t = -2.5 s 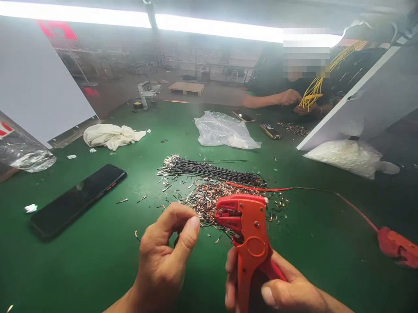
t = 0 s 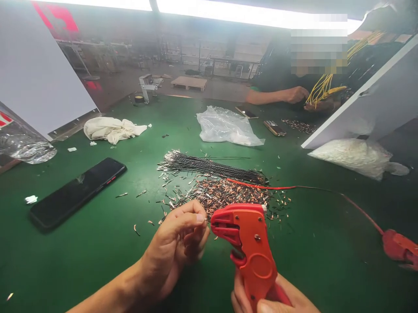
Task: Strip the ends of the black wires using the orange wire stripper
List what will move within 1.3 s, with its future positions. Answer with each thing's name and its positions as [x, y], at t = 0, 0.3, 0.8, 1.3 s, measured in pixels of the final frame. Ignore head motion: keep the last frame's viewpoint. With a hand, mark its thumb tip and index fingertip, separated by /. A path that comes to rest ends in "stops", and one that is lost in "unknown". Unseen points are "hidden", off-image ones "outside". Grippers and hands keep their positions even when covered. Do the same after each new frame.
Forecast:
orange wire stripper: [255, 252] [247, 247] [254, 236] [305, 238]
left hand: [205, 217]/[198, 226] [201, 210]/[193, 222] [191, 203]/[191, 214] [192, 215]/[194, 211]
right hand: outside outside/[227, 294] [264, 282]/[215, 253] [279, 277]/[243, 247]

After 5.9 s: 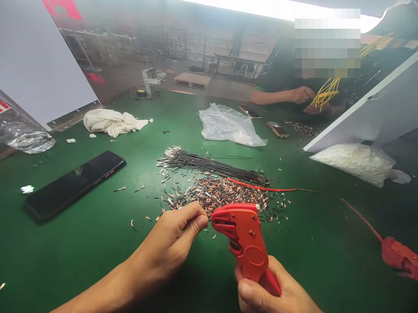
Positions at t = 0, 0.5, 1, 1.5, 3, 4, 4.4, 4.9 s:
orange wire stripper: hidden [247, 234] [254, 228] [258, 232] [253, 246] [257, 228] [254, 240] [250, 243]
black wire: [210, 219] [210, 216] hidden hidden [225, 234] [226, 232] [227, 231] hidden
left hand: [206, 217]/[202, 235] [208, 213]/[199, 230] [201, 211]/[202, 225] [203, 227]/[210, 232] [216, 239]/[222, 244] [237, 283]/[240, 301] [223, 234]/[224, 238] [231, 241]/[237, 236]

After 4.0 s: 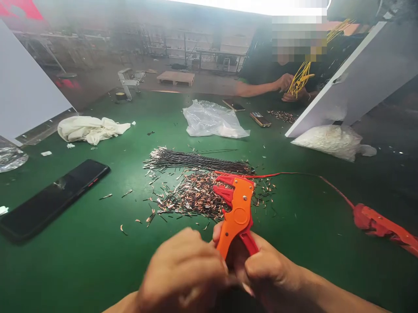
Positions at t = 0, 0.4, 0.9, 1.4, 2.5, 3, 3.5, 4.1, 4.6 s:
orange wire stripper: [240, 213] [236, 224] [232, 228] [235, 227] [227, 220] [238, 210] [233, 216] [247, 212] [247, 210]
left hand: [220, 265]/[223, 280] [208, 224]/[208, 227] [216, 229]/[222, 224] [220, 229]/[222, 223] [224, 227]/[223, 216] [197, 212]/[201, 211] [223, 234]/[220, 223] [211, 253]/[218, 254] [221, 284]/[203, 279]
right hand: [256, 293]/[221, 242] [256, 303]/[219, 263] [247, 295]/[219, 276] [259, 286]/[232, 278] [235, 230]/[235, 269] [245, 252]/[223, 240] [240, 277]/[207, 253] [244, 280]/[211, 220] [253, 266]/[225, 226]

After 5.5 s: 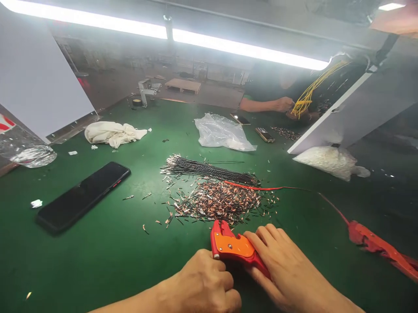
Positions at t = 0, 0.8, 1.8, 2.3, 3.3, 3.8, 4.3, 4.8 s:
orange wire stripper: [239, 248] [241, 253] [241, 250] [241, 252] [231, 208] [226, 212] [236, 205] [239, 202]
left hand: [247, 301]/[220, 304] outside outside outside outside unknown
right hand: [252, 261]/[244, 240] [257, 264]/[248, 241] [253, 261]/[246, 240] [256, 262]/[247, 239] [240, 212]/[240, 198] [234, 218]/[235, 202] [246, 212]/[244, 197] [251, 210]/[248, 195]

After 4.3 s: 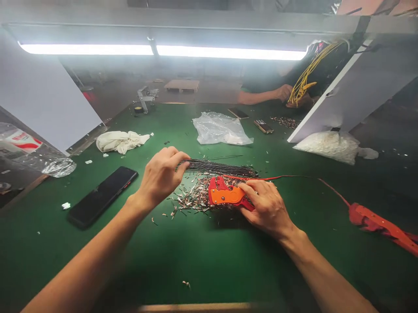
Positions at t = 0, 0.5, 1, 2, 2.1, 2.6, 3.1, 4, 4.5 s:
orange wire stripper: [232, 196] [235, 193] [238, 190] [258, 178] [263, 180] [270, 191] [279, 176] [259, 192] [253, 193]
black wire: [226, 156] [226, 156] [216, 149] [181, 125] [193, 136] [176, 143] [183, 147] [192, 152] hidden
right hand: [242, 201]/[239, 187] [246, 198]/[242, 186] [246, 197]/[244, 185] [257, 189]/[243, 187] [260, 195]/[238, 189] [277, 217]/[247, 210] [278, 186]/[269, 178] [262, 216]/[238, 202] [258, 217]/[233, 206]

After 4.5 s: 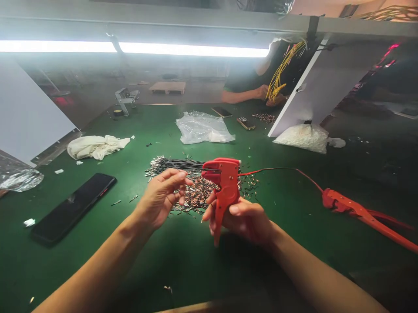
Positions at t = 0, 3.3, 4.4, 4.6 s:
orange wire stripper: [227, 189] [217, 208] [216, 210] [211, 201]
left hand: [189, 176]/[185, 179] [176, 264]/[186, 249] [186, 236]/[190, 241] [175, 230]/[181, 237]
right hand: [232, 212]/[209, 203] [213, 244]/[201, 232] [211, 236]/[212, 246] [214, 229]/[201, 227]

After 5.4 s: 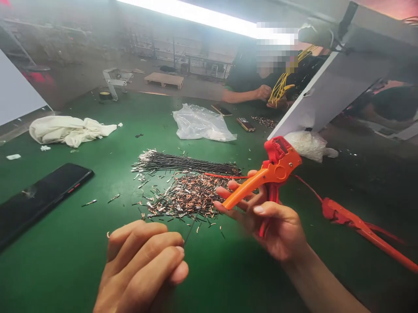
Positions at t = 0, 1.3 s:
orange wire stripper: [274, 170] [218, 206]
left hand: [178, 254]/[181, 261] [166, 272]/[166, 275]
right hand: [256, 209]/[251, 175] [219, 256]/[202, 245]

